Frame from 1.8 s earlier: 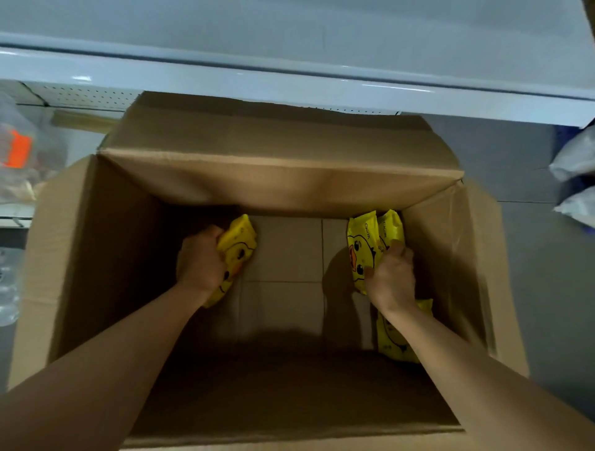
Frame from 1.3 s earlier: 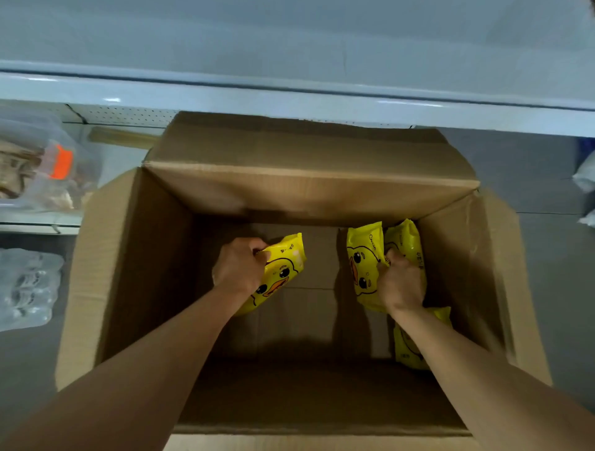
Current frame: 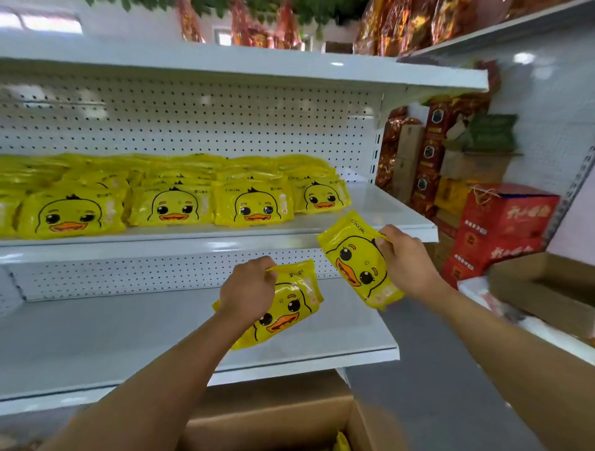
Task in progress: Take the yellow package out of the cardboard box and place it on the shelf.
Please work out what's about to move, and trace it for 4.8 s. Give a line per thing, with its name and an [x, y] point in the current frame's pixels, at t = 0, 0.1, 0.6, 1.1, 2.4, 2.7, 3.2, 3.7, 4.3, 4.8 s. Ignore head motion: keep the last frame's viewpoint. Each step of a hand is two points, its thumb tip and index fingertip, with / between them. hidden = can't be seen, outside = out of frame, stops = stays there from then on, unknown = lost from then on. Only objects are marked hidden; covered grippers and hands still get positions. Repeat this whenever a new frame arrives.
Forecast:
yellow duck wipes pack: [276, 305] [279, 285] [268, 240] [293, 211] [327, 204] stops
yellow duck wipes pack: [361, 260] [358, 237] [321, 199] [322, 199] hidden hidden hidden hidden hidden hidden
yellow duck wipes pack: [341, 442] [341, 442] [341, 442] [341, 442] [341, 442] [341, 442] [341, 442] [341, 442] outside outside
left hand: [270, 266]/[277, 264] [271, 248]/[277, 249] [264, 204]/[271, 214] [293, 180]/[297, 190] [287, 239]/[288, 216] [252, 333]/[257, 310] [263, 446]/[267, 419] outside/[322, 435] outside/[355, 437] outside
right hand: [378, 237]/[380, 245] [373, 211]/[374, 218] [320, 177]/[324, 184] [316, 178]/[317, 167] [331, 243]/[328, 212] [309, 331]/[308, 296] [338, 443]/[340, 409] outside/[355, 450] outside outside

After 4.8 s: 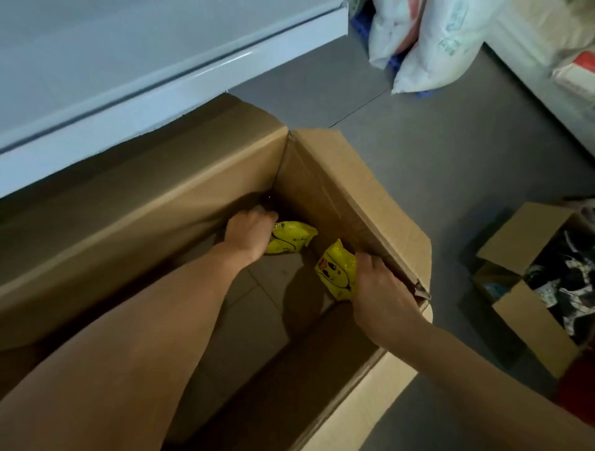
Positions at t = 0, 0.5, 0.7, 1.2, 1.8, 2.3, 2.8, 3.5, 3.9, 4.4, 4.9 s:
yellow duck wipes pack: [288, 237] [198, 290] [183, 308] [184, 323] [181, 316] [183, 316] [188, 316] [36, 380] hidden hidden hidden
yellow duck wipes pack: [337, 271] [314, 276] [286, 274] [265, 288] [258, 283] [277, 256] [277, 256] [310, 237] hidden hidden hidden
left hand: [263, 226]/[273, 217] [187, 285]/[166, 265] [174, 301]/[157, 285] [175, 315]/[166, 305] [169, 315]/[161, 311] [170, 311]/[159, 303] [176, 310]/[165, 303] outside unknown
right hand: [358, 291]/[353, 256] [327, 269]/[321, 255] [280, 251]/[273, 245] [266, 263]/[268, 246] [268, 295]/[259, 266] [296, 246]/[285, 251] [276, 252]/[288, 244] [302, 103]/[303, 131] unknown

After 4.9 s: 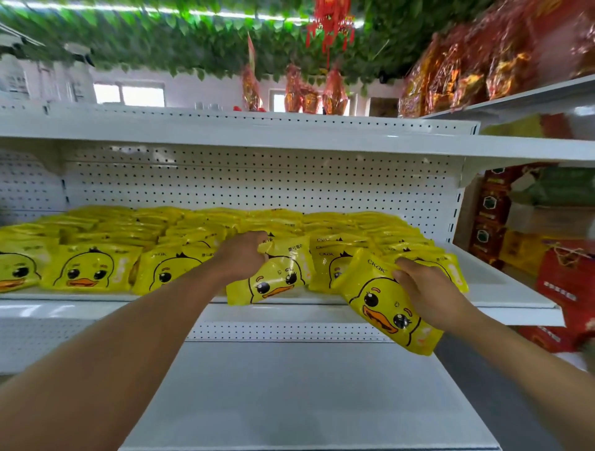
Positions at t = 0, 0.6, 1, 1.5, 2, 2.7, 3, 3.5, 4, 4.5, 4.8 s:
yellow duck wipes pack: [388, 303] [374, 285] [361, 277] [350, 276] [343, 274] [348, 272] [348, 272] [348, 272] [348, 272] hidden hidden
left hand: [267, 252]/[266, 235] [262, 263]/[272, 246] [283, 274]/[269, 268] [282, 294]/[272, 264] [282, 295]/[271, 266] [277, 299]/[267, 264] [264, 319]/[254, 279] [158, 343]/[156, 293] [34, 344]/[38, 292] outside outside
right hand: [393, 271]/[395, 279] [377, 257]/[378, 261] [361, 249]/[365, 254] [344, 254]/[346, 243] [346, 257]/[350, 247] [333, 288]/[328, 254] [322, 316]/[313, 277] [250, 349]/[243, 303] [137, 320]/[146, 276] [51, 288]/[64, 250] [19, 276]/[29, 233]

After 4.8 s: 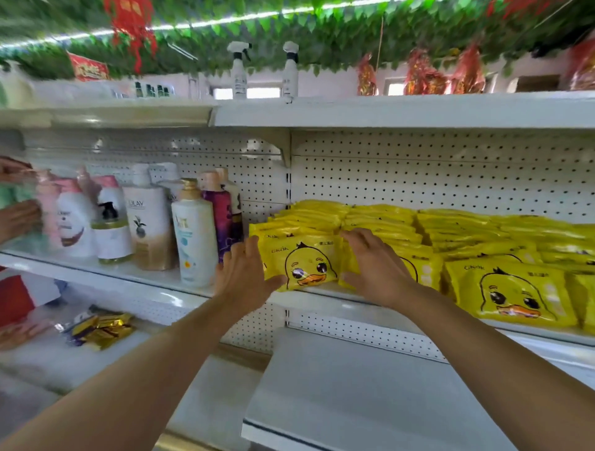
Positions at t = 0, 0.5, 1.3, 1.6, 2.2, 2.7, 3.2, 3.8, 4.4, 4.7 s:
yellow duck wipes pack: [299, 261] [295, 260] [291, 257] [290, 257] [291, 254] [298, 260] [290, 253] stops
left hand: [287, 275]/[255, 235] [285, 274]/[258, 239] [279, 266]/[268, 222] [279, 258]/[274, 211] [289, 242]/[281, 207] [289, 207]/[293, 202] [291, 198]/[297, 197] [294, 206]/[301, 207] [294, 205]/[293, 208] [314, 200]/[317, 199]
right hand: [337, 273]/[339, 229] [303, 270]/[319, 222] [287, 269]/[311, 217] [287, 274]/[304, 215] [289, 261]/[300, 214] [289, 265]/[308, 215] [286, 261]/[302, 211] [293, 261]/[305, 206] [286, 256]/[304, 205] [287, 258]/[303, 205]

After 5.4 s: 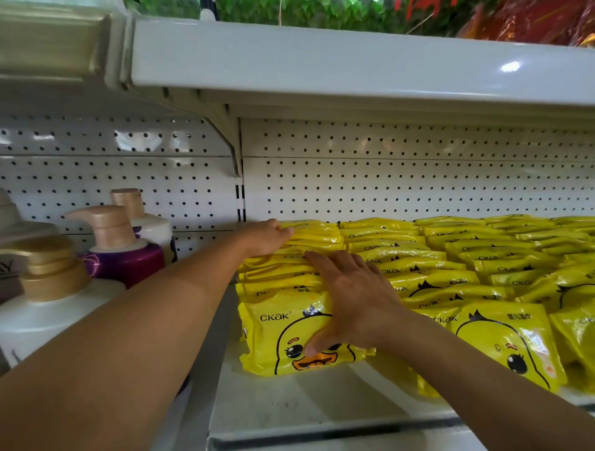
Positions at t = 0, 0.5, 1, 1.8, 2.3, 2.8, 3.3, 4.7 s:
yellow duck wipes pack: [299, 331] [300, 329] [295, 326] [304, 321] [303, 322] [301, 327] [308, 331] [312, 322]
left hand: [295, 227]/[282, 225] [281, 236]/[268, 228] [281, 242]/[270, 234] [273, 365]/[281, 253] [292, 273]/[267, 235] [257, 223]/[246, 236] [268, 226]/[255, 238] [278, 356]/[262, 287]
right hand: [301, 352]/[301, 248] [299, 353]/[312, 248] [283, 353]/[315, 253] [344, 346]/[337, 256] [331, 344]/[334, 252] [328, 344]/[318, 245] [342, 341]/[332, 247] [337, 343]/[352, 260]

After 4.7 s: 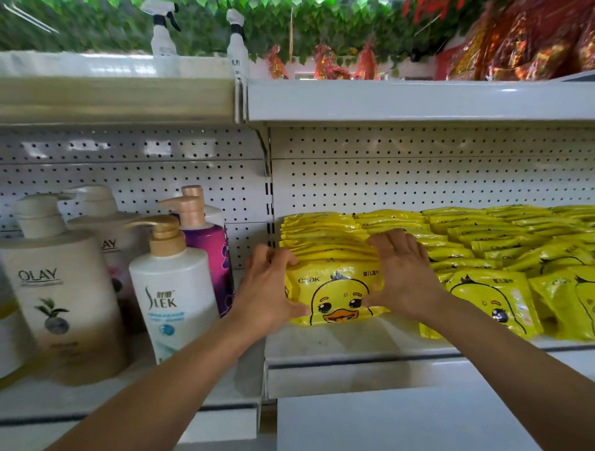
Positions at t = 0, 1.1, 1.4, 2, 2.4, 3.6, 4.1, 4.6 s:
yellow duck wipes pack: [335, 292] [333, 289] [332, 290] [338, 285] [305, 290] stops
yellow duck wipes pack: [483, 301] [483, 301] [483, 301] [483, 301] [468, 305] [454, 297] [442, 284] [436, 283]
left hand: [311, 310]/[296, 259] [286, 275]/[281, 257] [312, 323]/[303, 241] [335, 310]/[315, 235] [427, 317]/[404, 243] [461, 323]/[436, 238] [443, 319]/[406, 252] [444, 300]/[436, 229]
right hand: [356, 303]/[367, 238] [373, 275]/[377, 243] [366, 313]/[361, 240] [393, 307]/[401, 237] [489, 322]/[487, 248] [497, 320]/[452, 237] [471, 305]/[446, 236] [436, 238]/[422, 229]

